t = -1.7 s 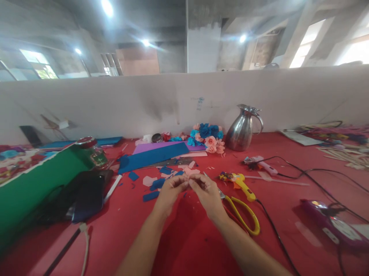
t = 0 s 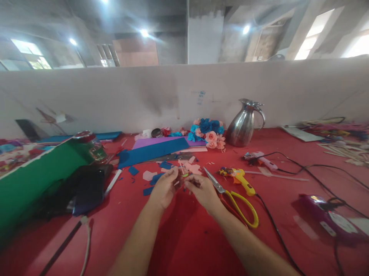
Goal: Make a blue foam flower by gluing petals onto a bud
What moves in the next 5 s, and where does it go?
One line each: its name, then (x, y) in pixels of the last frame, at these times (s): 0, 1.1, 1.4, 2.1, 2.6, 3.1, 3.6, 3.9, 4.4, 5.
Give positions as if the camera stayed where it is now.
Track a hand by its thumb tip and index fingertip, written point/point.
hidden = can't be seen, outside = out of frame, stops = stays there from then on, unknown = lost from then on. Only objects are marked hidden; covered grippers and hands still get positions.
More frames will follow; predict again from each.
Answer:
yellow hot glue gun: (240, 177) (240, 177) (240, 177) (240, 177) (240, 177) (240, 177) (240, 177) (239, 176) (239, 173) (235, 189)
thin pink flower bud stick: (182, 169) (170, 172) (171, 173) (172, 172) (173, 173) (171, 169) (173, 172) (181, 180) (186, 189) (185, 183)
pink foam petal: hidden (176, 181) (176, 180) (176, 179) (185, 180) (185, 176) (188, 177) (195, 187) (194, 197) (193, 200)
left hand: (181, 169)/(182, 171) (175, 176)/(175, 178) (175, 182)/(176, 185) (176, 180)/(175, 185) (189, 179)/(183, 181) (187, 176)/(182, 180) (191, 179)/(188, 178) (195, 190)/(190, 191) (190, 198)/(190, 198) (189, 200)/(189, 201)
right hand: (186, 182)/(185, 185) (189, 187)/(187, 181) (189, 187)/(185, 186) (189, 186)/(185, 189) (186, 180)/(187, 168) (192, 172)/(190, 173) (190, 175)/(191, 176) (220, 164)/(217, 164) (242, 182)/(246, 183) (230, 191)/(229, 191)

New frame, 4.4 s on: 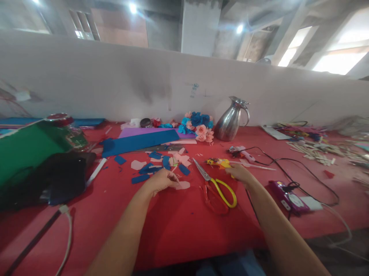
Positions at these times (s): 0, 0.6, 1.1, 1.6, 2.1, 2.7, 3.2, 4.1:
yellow hot glue gun: (224, 164) (221, 176) (203, 185) (200, 183) (200, 179) (221, 162) (223, 165) (223, 165)
thin pink flower bud stick: (176, 177) (175, 172) (178, 173) (178, 172) (178, 172) (165, 159) (157, 157) (170, 158)
pink foam petal: (183, 185) (182, 187) (181, 187) (180, 187) (181, 187) (175, 168) (175, 160) (184, 157)
left hand: (179, 186)/(179, 186) (178, 188)/(178, 188) (174, 188)/(179, 188) (176, 189)/(178, 187) (185, 189)/(178, 187) (178, 170)/(176, 169) (174, 164)/(173, 164) (179, 161)/(175, 165)
right hand: (226, 172)/(229, 172) (217, 177)/(215, 178) (202, 190)/(203, 191) (200, 188)/(202, 187) (198, 185)/(201, 181) (219, 158)/(220, 165) (179, 160)/(175, 160) (190, 153)/(185, 160)

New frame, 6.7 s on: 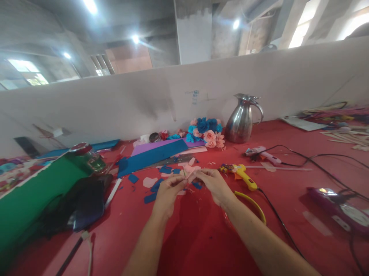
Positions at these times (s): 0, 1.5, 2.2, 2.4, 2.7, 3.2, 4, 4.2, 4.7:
right hand: (194, 173)/(191, 181) (192, 174)/(192, 179) (183, 185)/(185, 181) (185, 187)/(182, 187) (189, 186)/(184, 191) (188, 186)/(184, 192) (184, 187)/(180, 184) stops

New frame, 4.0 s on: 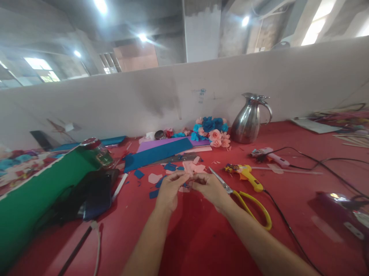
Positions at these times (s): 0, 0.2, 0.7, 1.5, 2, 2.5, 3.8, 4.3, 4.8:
thin pink flower bud stick: (190, 178) (190, 178) (190, 178) (189, 178) (190, 177) (191, 176) (177, 166) (176, 164) (167, 162)
left hand: (190, 176)/(188, 176) (189, 174)/(188, 176) (190, 176)/(189, 176) (190, 177)/(185, 181) (192, 178)/(190, 180) (191, 179)/(191, 178) (180, 170)/(179, 169) (179, 169)/(177, 168) (171, 167)/(169, 166)

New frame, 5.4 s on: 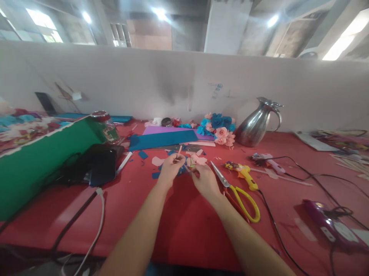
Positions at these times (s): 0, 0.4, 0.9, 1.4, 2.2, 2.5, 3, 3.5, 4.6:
thin pink flower bud stick: (179, 152) (180, 156) (174, 153) (171, 156) (166, 159) (164, 154) (162, 150) (169, 151) (168, 151)
pink foam petal: (190, 166) (190, 163) (195, 159) hidden hidden hidden hidden hidden hidden
right hand: (193, 173)/(190, 174) (194, 170)/(192, 169) (197, 171)/(196, 161) (196, 177)/(192, 177) (196, 175)/(193, 176) (207, 167)/(207, 170) (206, 167)/(205, 171) (204, 167)/(204, 171) (199, 160)/(195, 159)

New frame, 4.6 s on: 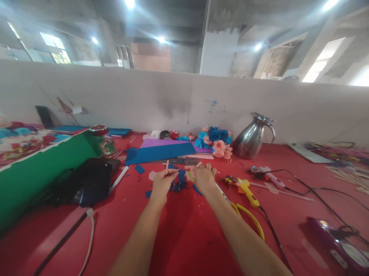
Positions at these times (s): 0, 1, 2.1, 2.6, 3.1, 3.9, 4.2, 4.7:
yellow hot glue gun: (244, 186) (244, 186) (226, 190) (220, 200) (216, 198) (217, 196) (226, 187) (241, 176)
thin pink flower bud stick: (167, 166) (183, 173) (191, 186) (193, 188) (193, 188) (194, 188) (193, 189) (180, 172)
pink foam petal: (198, 166) (196, 178) (192, 202) (192, 202) (191, 202) (192, 203) (192, 203) (186, 183)
left hand: (177, 174)/(177, 172) (196, 184)/(192, 184) (194, 205)/(189, 197) (189, 205)/(191, 198) (194, 207)/(190, 198) (198, 208)/(190, 198) (197, 207)/(190, 200) (192, 183)/(187, 182)
right hand: (198, 174)/(195, 174) (198, 179)/(200, 177) (227, 200)/(229, 199) (221, 208)/(219, 202) (217, 207)/(217, 202) (217, 205)/(219, 202) (223, 194)/(225, 194) (239, 177)/(244, 186)

